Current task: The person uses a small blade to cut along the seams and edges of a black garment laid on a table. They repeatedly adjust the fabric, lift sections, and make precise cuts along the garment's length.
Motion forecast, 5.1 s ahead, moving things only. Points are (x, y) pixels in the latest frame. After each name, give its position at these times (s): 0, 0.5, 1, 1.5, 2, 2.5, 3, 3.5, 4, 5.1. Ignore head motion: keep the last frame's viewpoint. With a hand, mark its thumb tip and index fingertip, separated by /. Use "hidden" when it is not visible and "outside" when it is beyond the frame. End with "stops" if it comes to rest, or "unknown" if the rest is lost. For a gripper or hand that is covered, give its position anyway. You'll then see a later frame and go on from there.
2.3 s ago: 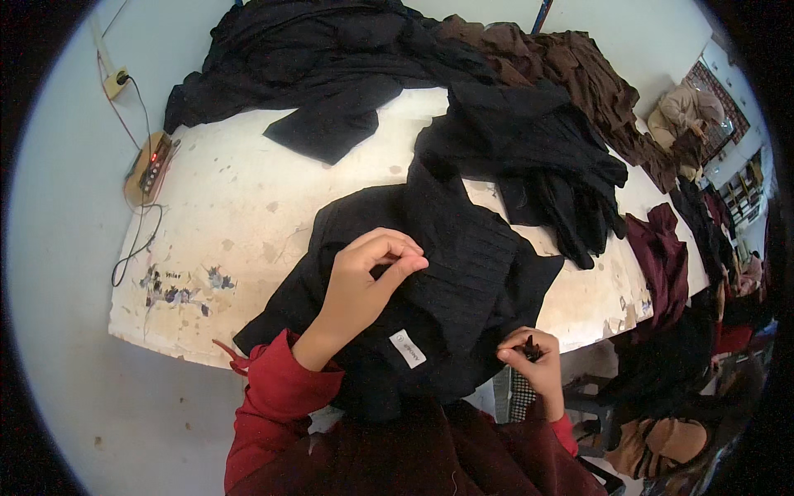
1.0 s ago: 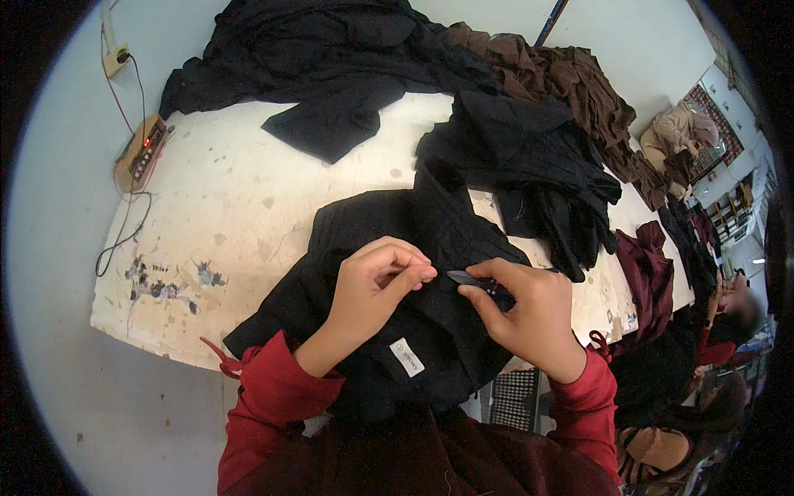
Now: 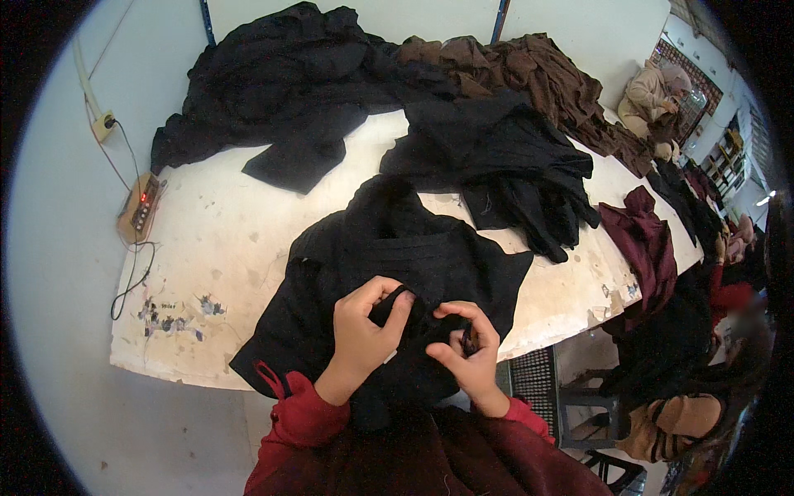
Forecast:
black pleated garment with white label: (391, 291) (393, 298) (390, 291) (387, 291) (392, 297) (406, 297) (404, 298) (391, 302) stops
blue-handled thread snips: (468, 340) (456, 309) (445, 320) (441, 318) (485, 291) (522, 267) (474, 283) (420, 301) (409, 295) (495, 243)
left hand: (406, 293)/(403, 294) (396, 301)/(399, 306) (404, 310)/(396, 316) (405, 311)/(401, 305) (419, 304)/(396, 247) (377, 266)/(380, 242) (358, 273)/(361, 273) (375, 285)/(362, 278) (373, 284)/(362, 281) (317, 250)/(320, 246)
right hand: (423, 348)/(442, 310) (423, 317)/(417, 309) (423, 327)/(432, 298) (427, 321)/(435, 302) (445, 290)/(448, 281) (508, 253)/(501, 265) (489, 236)/(493, 229) (396, 304)/(406, 286) (387, 294)/(401, 280) (467, 249)/(468, 230)

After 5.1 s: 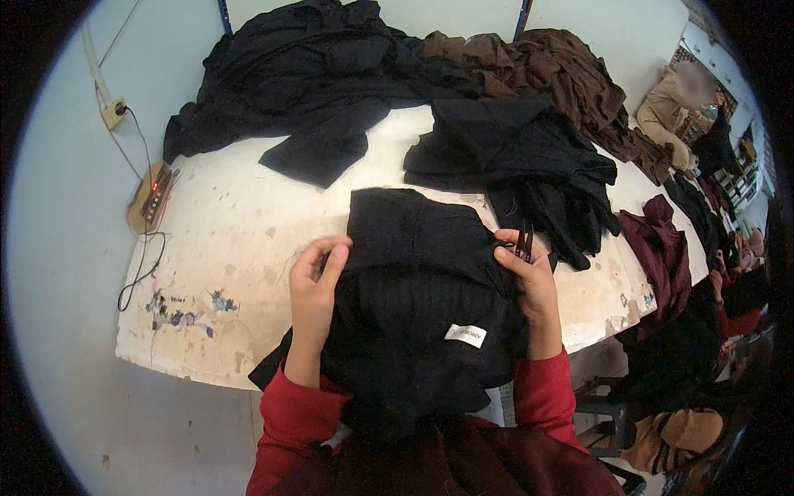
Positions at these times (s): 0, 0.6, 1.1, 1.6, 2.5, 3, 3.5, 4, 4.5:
black pleated garment with white label: (416, 304) (411, 304) (407, 296) (394, 303) (392, 300) (388, 301) (395, 298) stops
blue-handled thread snips: (522, 248) (522, 257) (423, 332) (587, 262) (439, 314) (428, 325) (451, 303) (417, 320) (429, 317)
left hand: (340, 248)/(343, 244) (321, 303)/(355, 310) (340, 303)/(372, 310) (344, 304)/(360, 309) (356, 299)/(366, 311) (355, 300)/(367, 308) (398, 318)/(373, 309) (393, 323)/(372, 322) (389, 305)/(370, 315)
right hand: (495, 252)/(496, 233) (499, 252)/(503, 237) (419, 321)/(406, 291) (552, 241)/(557, 230) (433, 321)/(426, 289) (417, 329)/(409, 298) (410, 313)/(403, 306) (392, 325)/(386, 305) (407, 326)/(419, 301)

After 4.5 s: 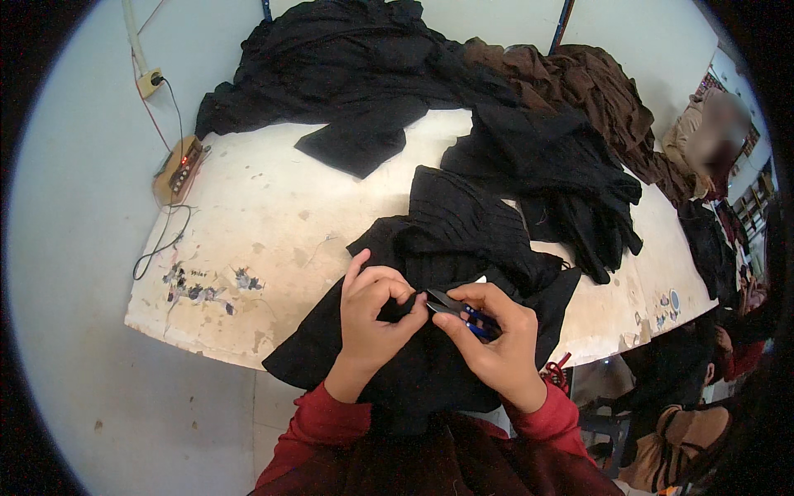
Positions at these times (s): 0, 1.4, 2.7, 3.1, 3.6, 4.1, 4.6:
black pleated garment with white label: (428, 288) (423, 302) (419, 302) (418, 303) (417, 302) (419, 341) (407, 312)
blue-handled thread snips: (462, 311) (467, 326) (464, 317) (454, 333) (440, 343) (385, 292) (434, 269)
left hand: (421, 297)/(403, 304) (401, 322)/(398, 315) (334, 295)/(344, 290) (356, 273)/(361, 280) (387, 310)/(377, 305) (386, 315)/(378, 319) (371, 311)/(362, 314)
right hand: (440, 318)/(454, 295) (442, 331)/(451, 300) (433, 326)/(432, 315) (422, 342)/(424, 326) (414, 354)/(418, 332) (391, 302)/(389, 285) (411, 286)/(416, 256)

